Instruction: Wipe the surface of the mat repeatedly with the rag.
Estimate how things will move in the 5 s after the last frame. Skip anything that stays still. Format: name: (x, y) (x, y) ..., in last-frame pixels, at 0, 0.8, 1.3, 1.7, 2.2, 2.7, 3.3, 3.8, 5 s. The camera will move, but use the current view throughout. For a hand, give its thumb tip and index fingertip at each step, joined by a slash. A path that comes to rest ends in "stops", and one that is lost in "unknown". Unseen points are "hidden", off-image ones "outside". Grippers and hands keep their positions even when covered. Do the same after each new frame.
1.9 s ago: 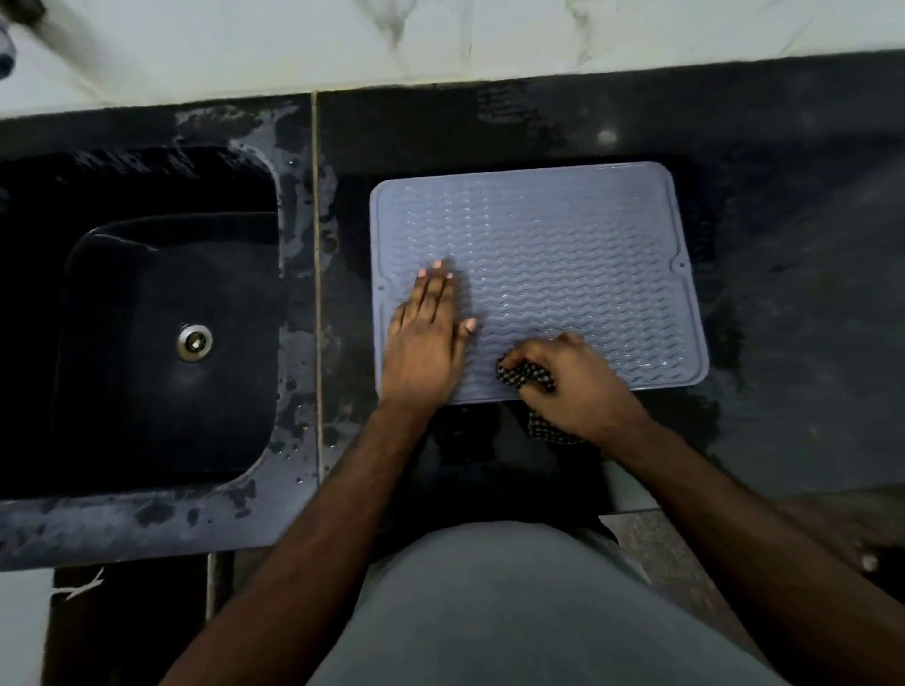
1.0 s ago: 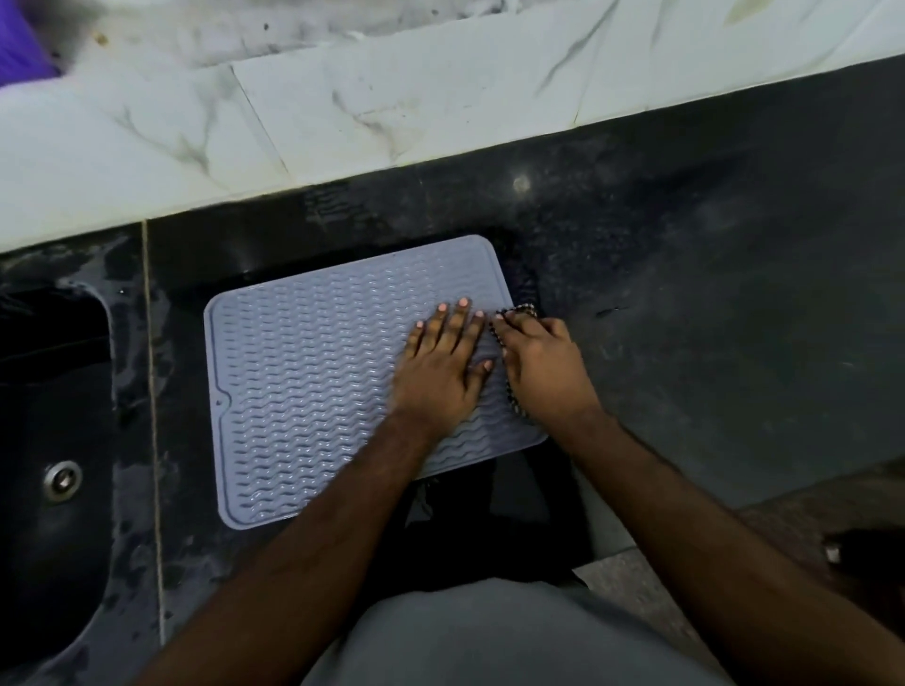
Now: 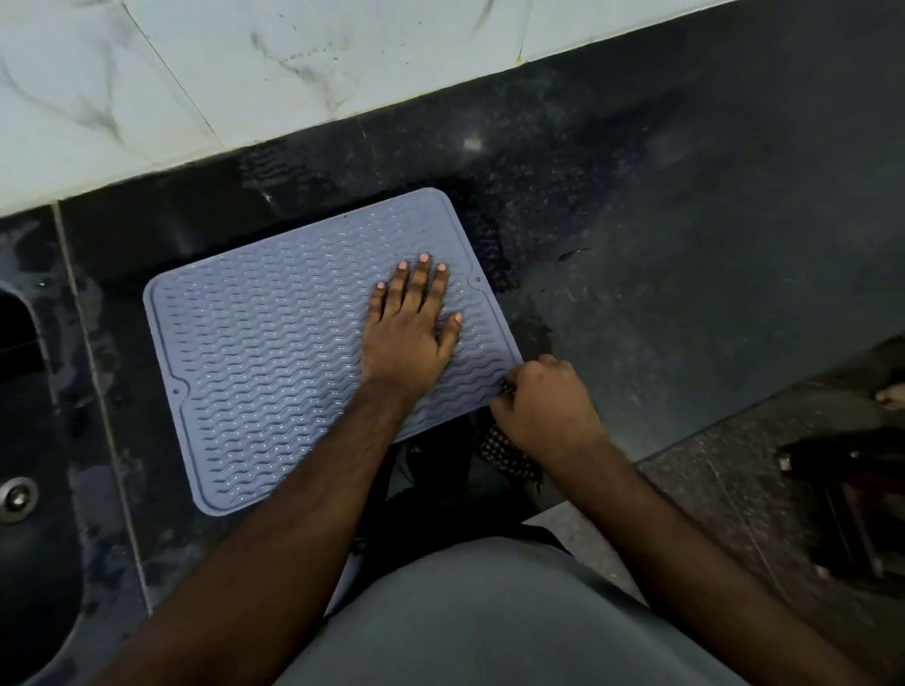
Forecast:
black and white checkered rag: (509, 436) (393, 474) (311, 461) (325, 405) (354, 409) (399, 367) (396, 358) (287, 393) (159, 468)
left hand: (453, 315)/(436, 268) (429, 355)/(436, 327) (305, 355)/(319, 340) (281, 342)/(342, 363) (361, 405)/(370, 357) (361, 385)/(364, 349) (316, 382)/(299, 331) (222, 428)/(215, 390) (123, 494)/(129, 445)
right hand: (500, 392)/(514, 395) (398, 432)/(421, 428) (308, 424)/(324, 397) (320, 391)/(326, 348) (373, 389)/(367, 355) (465, 373)/(431, 353) (353, 391)/(376, 338) (260, 425)/(282, 377) (132, 495)/(140, 463)

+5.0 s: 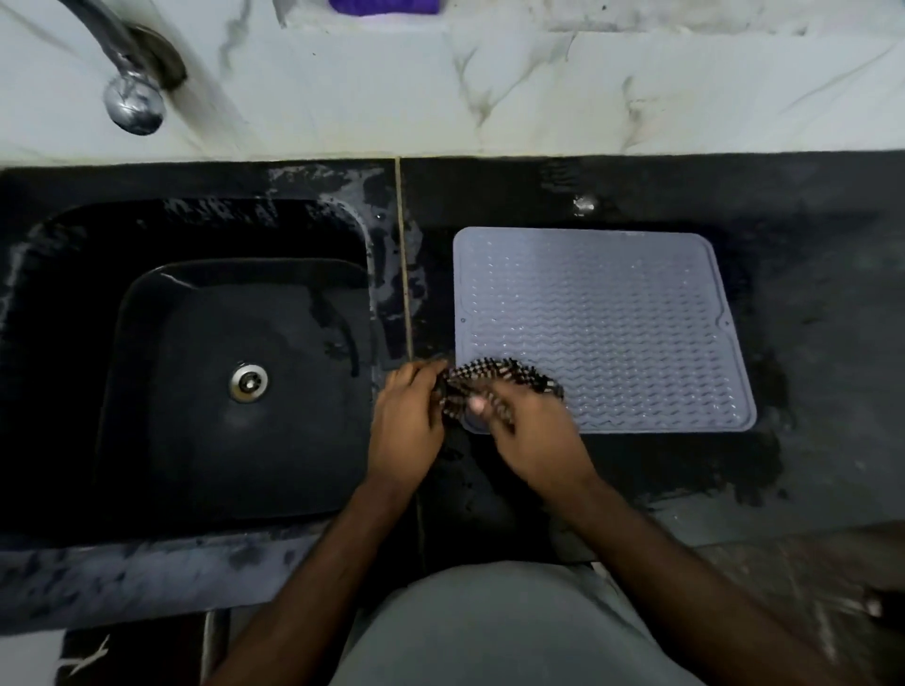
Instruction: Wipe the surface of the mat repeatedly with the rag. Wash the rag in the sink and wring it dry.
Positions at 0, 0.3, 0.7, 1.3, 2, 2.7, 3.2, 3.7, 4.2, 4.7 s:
black and white checkered rag: (495, 385) (428, 361) (306, 390) (243, 402) (273, 412) (264, 415) (265, 419) (269, 407) (294, 375) (455, 381)
left hand: (428, 399)/(443, 360) (430, 367)/(403, 331) (347, 404)/(348, 382) (256, 409)/(235, 397) (261, 409)/(263, 396) (278, 451)/(279, 427) (247, 414)/(249, 405) (261, 422)/(251, 395) (257, 360)/(282, 368) (423, 321)/(439, 362)
right hand: (475, 398)/(471, 376) (434, 303)/(414, 314) (305, 367)/(303, 306) (252, 385)/(247, 377) (271, 443)/(275, 438) (279, 392)/(267, 383) (259, 431)/(274, 422) (263, 436)/(269, 399) (320, 377)/(314, 348) (464, 351)/(471, 354)

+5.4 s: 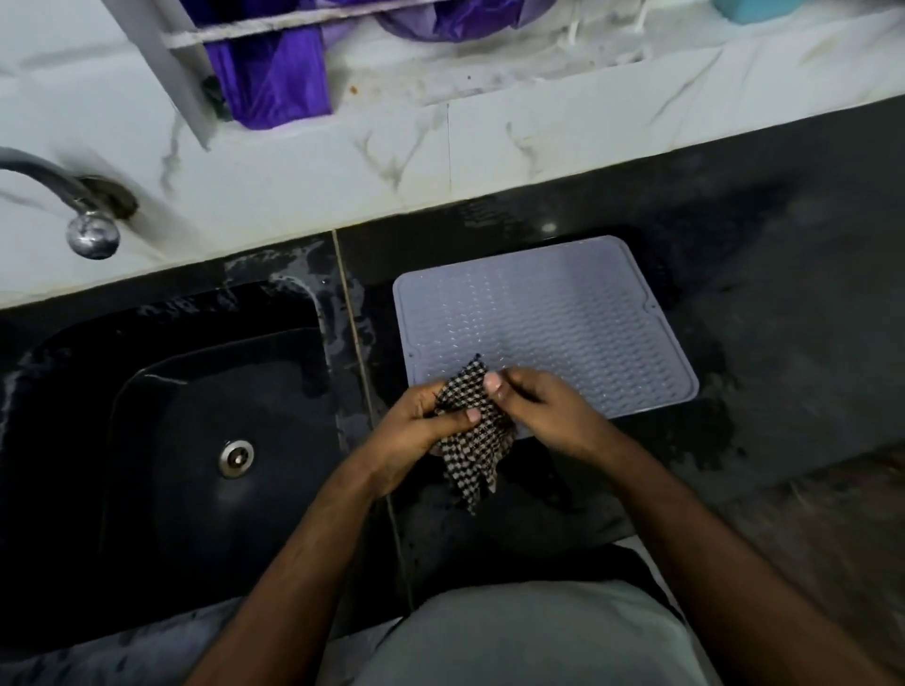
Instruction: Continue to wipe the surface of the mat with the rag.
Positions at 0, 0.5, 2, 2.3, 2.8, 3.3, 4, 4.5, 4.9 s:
black and white checkered rag: (474, 429) (513, 365) (489, 348) (506, 343) (551, 333) (587, 327) (620, 321) (666, 320) (674, 331)
left hand: (480, 413)/(484, 399) (445, 380)/(438, 369) (420, 407)/(429, 351) (430, 392)/(431, 353) (502, 350)/(434, 362) (502, 354)/(453, 333) (606, 362)/(561, 322) (609, 361)/(561, 321) (613, 359)/(562, 319)
right hand: (485, 380)/(479, 395) (502, 333)/(508, 320) (487, 372)/(472, 371) (516, 369)/(502, 364) (561, 353)/(544, 353) (605, 348)/(589, 348) (629, 340)/(610, 337) (665, 326)/(653, 324) (666, 336)/(657, 324)

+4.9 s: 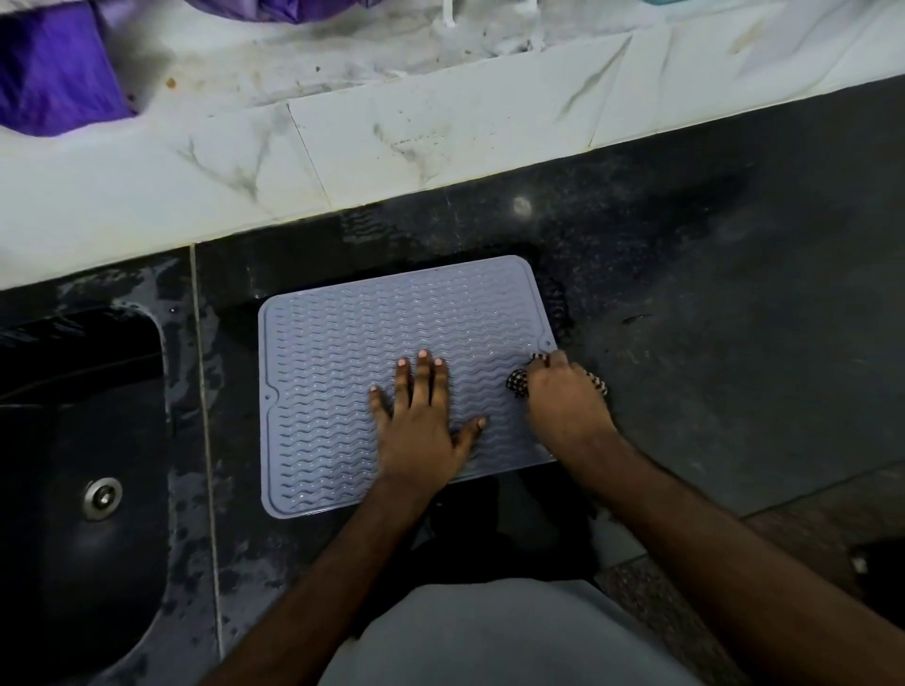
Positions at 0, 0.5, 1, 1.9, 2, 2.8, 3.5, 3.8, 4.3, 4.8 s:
black and white checkered rag: (553, 379) (439, 406) (310, 414) (323, 444) (318, 443) (371, 445) (395, 437) (419, 437) (451, 431) (459, 427)
left hand: (481, 412)/(437, 359) (354, 440)/(315, 406) (259, 481)/(262, 448) (255, 471)/(249, 426) (263, 463)/(255, 421) (287, 449)/(284, 427) (354, 443)/(329, 404) (374, 444)/(331, 402) (377, 443)/(330, 400) (420, 434)/(411, 388)
right hand: (542, 386)/(538, 368) (420, 413)/(410, 395) (298, 405)/(294, 376) (289, 503)/(279, 504) (297, 501)/(287, 508) (379, 509)/(343, 482) (401, 485)/(367, 459) (412, 494)/(395, 461) (445, 467)/(438, 449) (449, 446)/(442, 420)

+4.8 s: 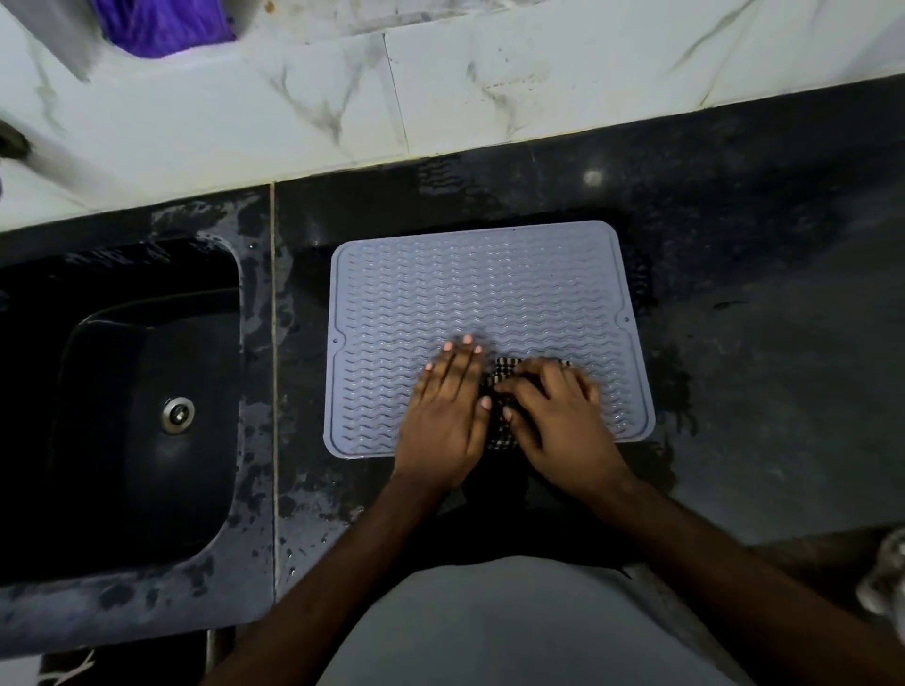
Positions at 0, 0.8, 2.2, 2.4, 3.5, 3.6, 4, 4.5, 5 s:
black and white checkered rag: (520, 395) (537, 398) (649, 375) (648, 375) (567, 318) (565, 316) (558, 297) (585, 283) (391, 258)
left hand: (480, 396)/(475, 349) (512, 415)/(495, 354) (568, 405)/(564, 348) (570, 404)/(562, 348) (488, 372)/(465, 308) (486, 374)/(452, 305) (482, 374)/(448, 305) (471, 369)/(441, 307) (349, 312)/(342, 269)
right hand: (509, 412)/(503, 386) (534, 408)/(518, 382) (627, 415)/(615, 377) (628, 422)/(623, 381) (546, 354)/(574, 303) (547, 353)/(572, 303) (543, 322)/(541, 288) (589, 306)/(579, 280) (397, 282)/(377, 253)

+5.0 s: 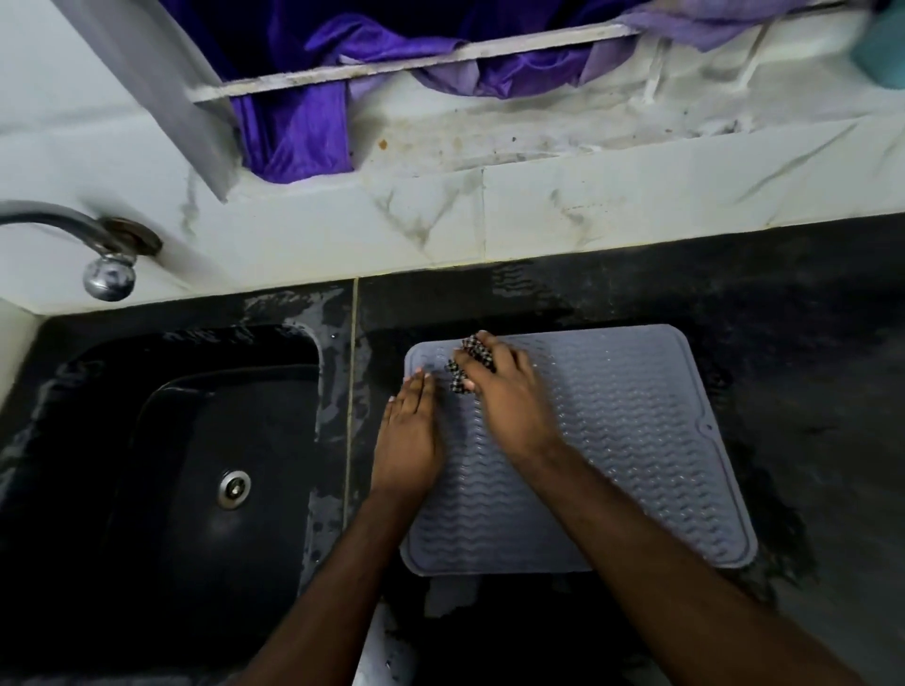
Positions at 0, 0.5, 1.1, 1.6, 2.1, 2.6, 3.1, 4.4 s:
black and white checkered rag: (474, 362) (463, 352) (609, 337) (681, 340) (469, 356) (468, 358) (575, 354) (512, 366)
left hand: (428, 411)/(424, 368) (433, 404)/(420, 363) (510, 407)/(421, 364) (496, 411)/(423, 360) (452, 425)/(433, 390) (463, 422)/(434, 393) (505, 436)/(434, 393) (480, 455)/(433, 409)
right hand: (478, 386)/(460, 356) (472, 377)/(445, 353) (620, 363)/(598, 339) (684, 366)/(674, 354) (493, 382)/(460, 345) (474, 392)/(453, 361) (585, 378)/(559, 355) (524, 396)/(502, 357)

